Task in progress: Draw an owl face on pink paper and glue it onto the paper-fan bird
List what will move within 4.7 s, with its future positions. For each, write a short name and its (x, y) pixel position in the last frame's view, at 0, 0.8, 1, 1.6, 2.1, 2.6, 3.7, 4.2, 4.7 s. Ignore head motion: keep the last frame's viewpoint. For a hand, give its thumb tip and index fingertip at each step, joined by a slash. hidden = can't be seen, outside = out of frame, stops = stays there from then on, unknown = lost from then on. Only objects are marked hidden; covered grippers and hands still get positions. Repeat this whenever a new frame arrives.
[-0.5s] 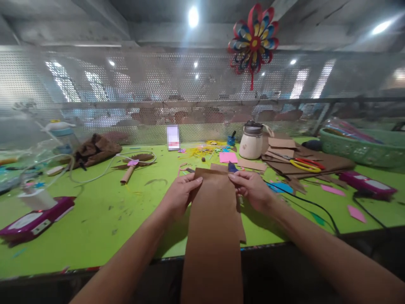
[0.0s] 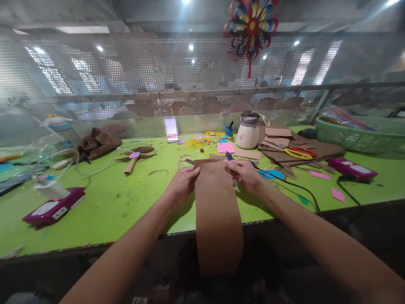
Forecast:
long brown paper strip: (218, 215) (224, 225) (223, 225) (218, 215) (219, 209) (219, 204) (220, 197) (221, 204) (222, 208)
left hand: (203, 169)/(208, 166) (208, 170)/(212, 172) (207, 171)/(211, 173) (208, 164)/(211, 162) (208, 169)/(212, 165) (205, 175)/(212, 170) (205, 177)/(214, 178) (203, 180)/(215, 182) (206, 183)/(218, 185)
right hand: (225, 163)/(228, 171) (221, 169)/(219, 168) (221, 169)/(219, 169) (217, 164)/(217, 165) (216, 167)/(219, 167) (221, 171)/(222, 169) (228, 171)/(225, 171) (218, 170)/(219, 175) (215, 175)/(219, 184)

